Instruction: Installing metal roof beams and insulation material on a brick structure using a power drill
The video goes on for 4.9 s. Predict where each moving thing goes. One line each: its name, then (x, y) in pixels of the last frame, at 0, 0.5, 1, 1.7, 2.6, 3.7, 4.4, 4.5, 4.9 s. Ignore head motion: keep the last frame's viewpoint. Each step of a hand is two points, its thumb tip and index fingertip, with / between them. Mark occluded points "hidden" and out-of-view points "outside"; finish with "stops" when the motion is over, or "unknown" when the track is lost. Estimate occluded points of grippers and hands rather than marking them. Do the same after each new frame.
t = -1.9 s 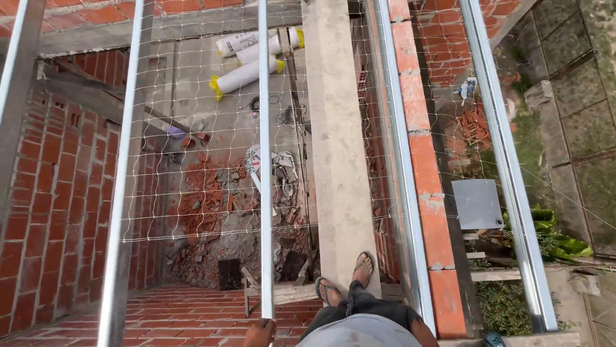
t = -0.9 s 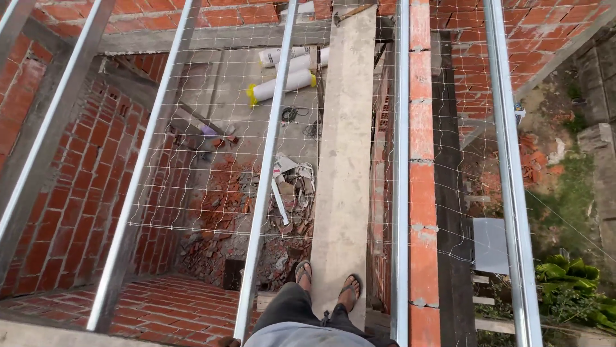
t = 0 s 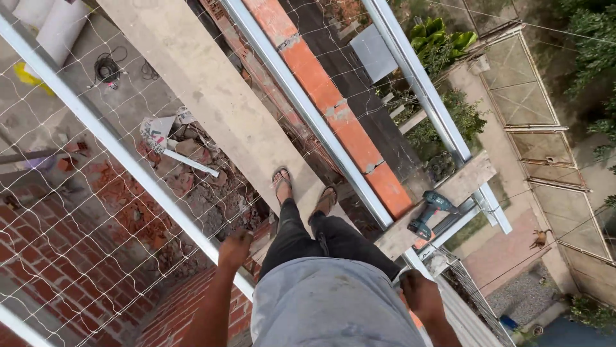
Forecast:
white plastic mesh netting: (154, 159) (154, 159) (154, 159) (232, 135) (241, 132) (219, 110) (247, 89) (280, 86) (261, 85)
left hand: (252, 233)/(253, 233) (372, 252)/(375, 245) (332, 206)/(331, 201) (323, 156)/(323, 153) (320, 156)/(319, 153) (328, 143)/(329, 140) (295, 40)/(289, 44) (295, 34)/(286, 31) (291, 22)/(288, 26)
right hand: (401, 278)/(402, 283) (372, 243)/(372, 251) (353, 188)/(352, 194) (325, 141)/(326, 144) (333, 150)/(331, 152) (330, 149)/(331, 152) (324, 143)/(327, 148) stops

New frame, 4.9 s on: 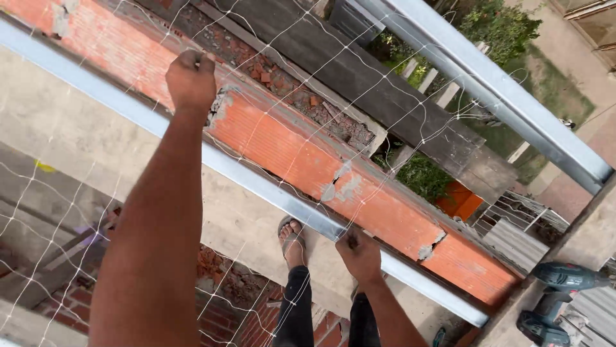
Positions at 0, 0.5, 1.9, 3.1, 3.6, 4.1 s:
white plastic mesh netting: (217, 164) (209, 206) (254, 214) (245, 232) stops
left hand: (210, 57)/(209, 67) (273, 198)/(269, 200) (357, 292)/(355, 291) (376, 270)/(378, 259) (373, 260)/(366, 259) (372, 258)/(367, 259)
right hand: (344, 242)/(351, 249) (358, 259)/(360, 264) (367, 264)/(369, 266) (384, 261)/(386, 264) (379, 265)/(381, 264) (379, 272)/(380, 268)

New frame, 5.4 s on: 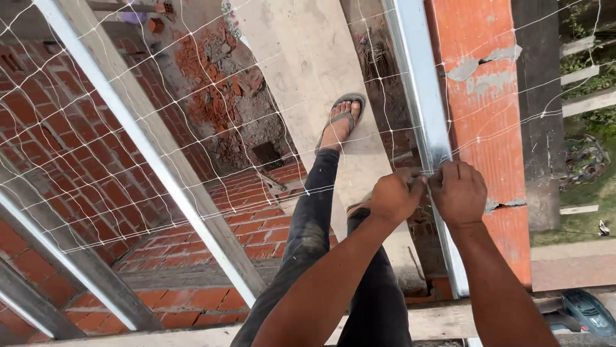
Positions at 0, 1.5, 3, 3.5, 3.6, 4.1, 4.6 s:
white plastic mesh netting: (231, 120) (309, 93) (292, 96) (293, 106) (292, 107) (290, 105) (355, 121)
left hand: (420, 177)/(417, 170) (436, 164)/(445, 160) (430, 167)/(436, 158) (437, 167)/(441, 154) (437, 169)/(441, 154) (440, 168)/(446, 159) (437, 167)/(442, 162)
right hand: (445, 175)/(446, 175) (438, 182)/(441, 172) (440, 165)/(437, 164) (449, 168)/(444, 171) (447, 167)/(443, 170) (447, 164)/(443, 166) (481, 198)/(480, 197)

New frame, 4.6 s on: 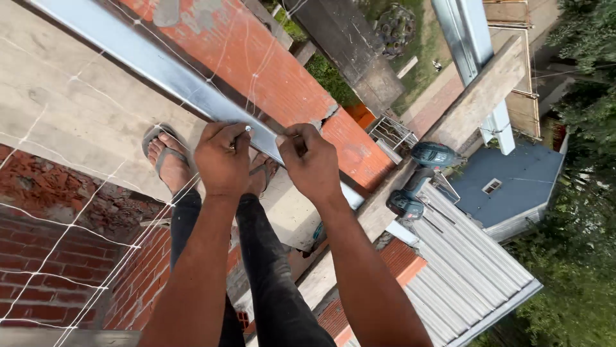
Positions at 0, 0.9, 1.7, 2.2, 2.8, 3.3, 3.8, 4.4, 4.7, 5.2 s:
teal cordless drill: (423, 172) hidden (331, 155) (323, 159) (336, 144) (330, 148) (332, 145) (333, 144) (336, 143) (329, 151)
white plastic mesh netting: (116, 145) (18, 190) (90, 171) (91, 174) (100, 169) (91, 175) (99, 177) (107, 173) stops
small metal screw: (247, 128) (258, 118) (271, 123) (267, 124) (266, 123) (256, 129) (250, 129) stops
left hand: (248, 131)/(247, 124) (262, 120)/(261, 113) (271, 126)/(272, 117) (270, 124)/(272, 119) (272, 126)/(268, 129) (272, 150)/(268, 130) (290, 161)/(286, 140) (292, 164)/(288, 144) (290, 164)/(286, 145) (285, 163)/(281, 153)

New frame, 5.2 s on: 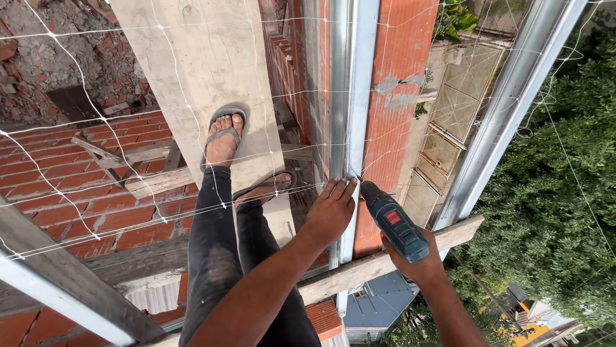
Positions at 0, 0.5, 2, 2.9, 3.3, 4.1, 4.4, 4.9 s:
right hand: (382, 238)/(385, 239) (383, 238)/(389, 239) (387, 241)/(393, 241) (389, 240)/(397, 239) (388, 241)/(399, 244) (389, 244)/(394, 239) stops

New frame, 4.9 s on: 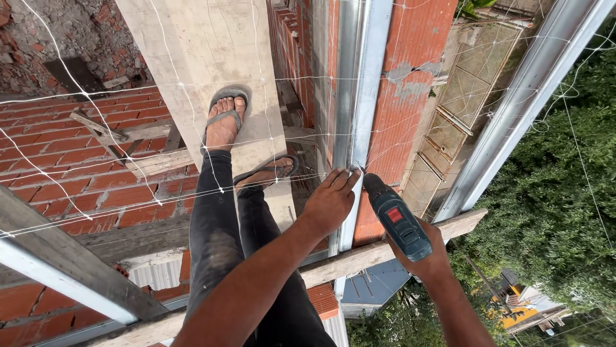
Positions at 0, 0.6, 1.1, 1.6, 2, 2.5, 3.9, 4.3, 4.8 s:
teal cordless drill: (398, 220) (396, 218) (393, 213) (391, 215) (441, 224) (412, 262) (388, 277) (383, 275) (382, 269)
white plastic mesh netting: (197, 99) (198, 98) (195, 96) (194, 93) (196, 90) (199, 87) (205, 92) stops
left hand: (350, 197)/(349, 192) (348, 198)/(348, 193) (348, 197)/(348, 192) (349, 196)/(353, 185) (352, 197)/(357, 183) (349, 185)/(356, 167) (339, 160)/(332, 160) (347, 152)/(341, 151) (345, 174)/(353, 162)
right hand: (391, 234)/(394, 228) (394, 235)/(398, 228) (396, 235)/(402, 210) (388, 237)/(398, 218) (421, 245)/(422, 233) (394, 279)/(395, 264) (370, 289)/(372, 276) (365, 288)/(367, 275) (365, 279)/(368, 271)

